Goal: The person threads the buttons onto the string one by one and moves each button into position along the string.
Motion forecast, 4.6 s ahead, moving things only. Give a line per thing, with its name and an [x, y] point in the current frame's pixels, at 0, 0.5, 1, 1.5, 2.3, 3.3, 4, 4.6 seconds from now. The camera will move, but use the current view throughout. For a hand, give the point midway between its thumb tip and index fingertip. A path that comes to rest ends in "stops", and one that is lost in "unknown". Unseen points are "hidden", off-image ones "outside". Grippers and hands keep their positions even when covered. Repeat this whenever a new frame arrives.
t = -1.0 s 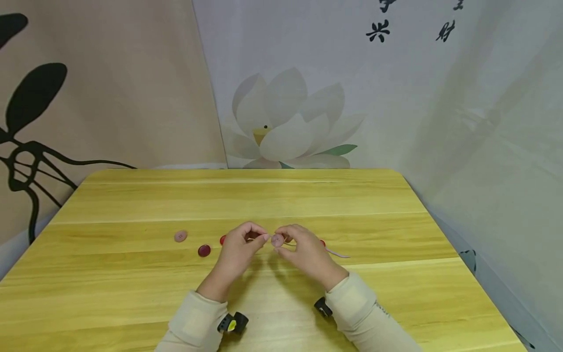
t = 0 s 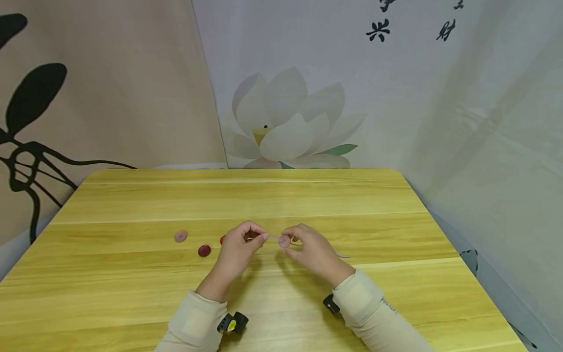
translucent pink button: [284, 242] [289, 243] [296, 244] [300, 246] [306, 247] [309, 247] [308, 248] hidden
thin pale pink string: [294, 243] [282, 238] [286, 239] [287, 240] [290, 241] [291, 241] [292, 243] [289, 247]
right hand: [277, 242] [281, 244] [288, 246] [292, 247] [300, 247] [302, 249] [302, 249] [294, 240]

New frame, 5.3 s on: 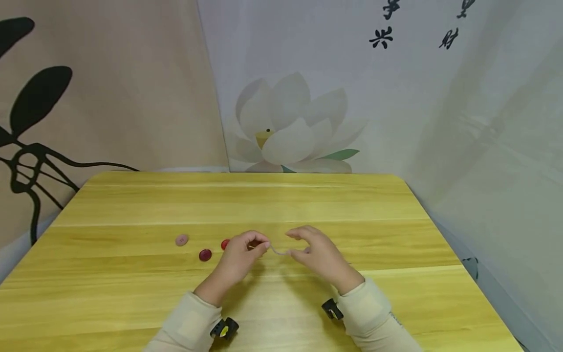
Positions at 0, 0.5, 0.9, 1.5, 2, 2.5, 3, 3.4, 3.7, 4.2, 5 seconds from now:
thin pale pink string: [285, 254] [277, 252] [277, 248] [278, 247] [276, 247] [275, 248] [278, 248] [279, 247] [280, 246] [284, 245] [288, 249]
left hand: [265, 245] [267, 245] [271, 244] [271, 245] [270, 247] [268, 247] [246, 240] [223, 233] [213, 233] [203, 240] [204, 251]
right hand: [282, 242] [273, 244] [270, 244] [267, 247] [268, 248] [271, 250] [274, 249] [275, 248] [277, 247] [280, 246] [281, 244]

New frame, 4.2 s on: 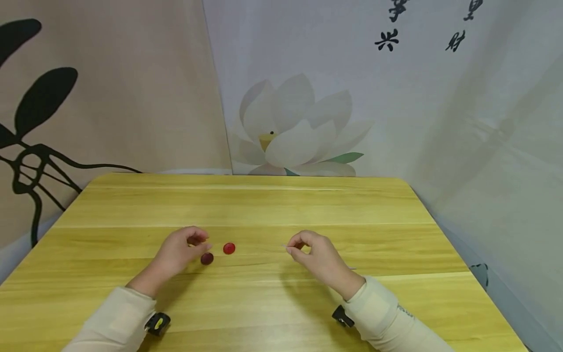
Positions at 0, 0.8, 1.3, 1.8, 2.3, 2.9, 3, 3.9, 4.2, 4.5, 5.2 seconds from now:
dark maroon button: [207, 258] [207, 258] [208, 257] [207, 258] [207, 256] [208, 252] [209, 251] [229, 241] [239, 243] [246, 247] [262, 251]
left hand: [205, 243] [205, 255] [205, 260] [204, 263] [205, 261] [206, 257] [207, 255] [226, 244] [234, 246] [242, 249] [258, 252]

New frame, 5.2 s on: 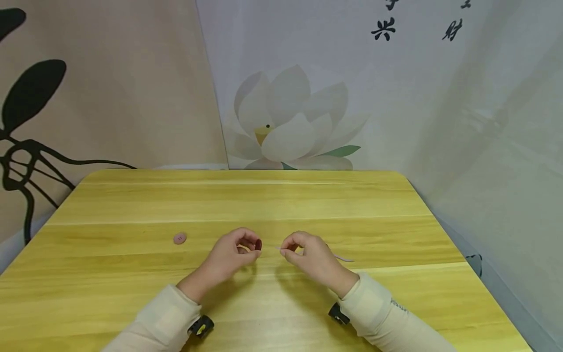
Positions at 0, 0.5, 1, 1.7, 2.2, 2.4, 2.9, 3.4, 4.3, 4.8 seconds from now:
dark maroon button: [259, 245] [266, 247] [270, 248] [273, 250] [275, 252] stops
left hand: [255, 247] [262, 249] [267, 250] [270, 253] stops

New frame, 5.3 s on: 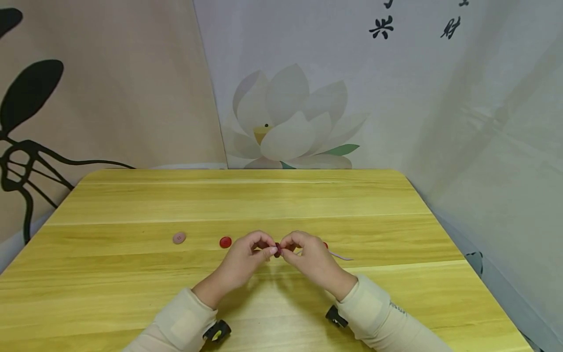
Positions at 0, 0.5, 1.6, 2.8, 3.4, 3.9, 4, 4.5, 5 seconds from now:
dark maroon button: [277, 250] [277, 249] [279, 249] [285, 248] [289, 249] [295, 251] [296, 251] [299, 250] [301, 251]
thin pale pink string: [281, 250] [283, 248] [293, 252] [295, 250] [279, 246] [281, 247] stops
right hand: [275, 251] [275, 248] [270, 250] [278, 251] [283, 252] [289, 254] [290, 254] [293, 253] [295, 254]

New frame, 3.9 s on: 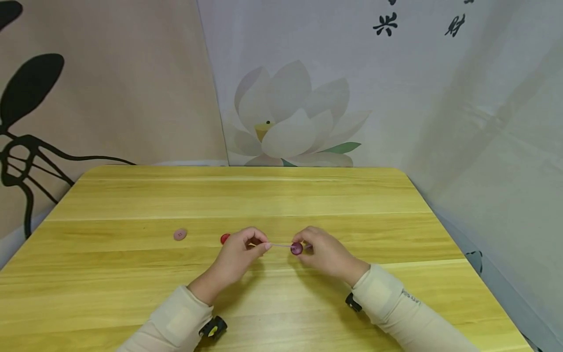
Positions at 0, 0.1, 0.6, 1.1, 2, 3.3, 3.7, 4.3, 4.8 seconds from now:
right hand: [290, 252] [291, 252] [294, 251] [296, 251] [296, 252] [284, 241] [276, 244] [267, 249] [267, 248]

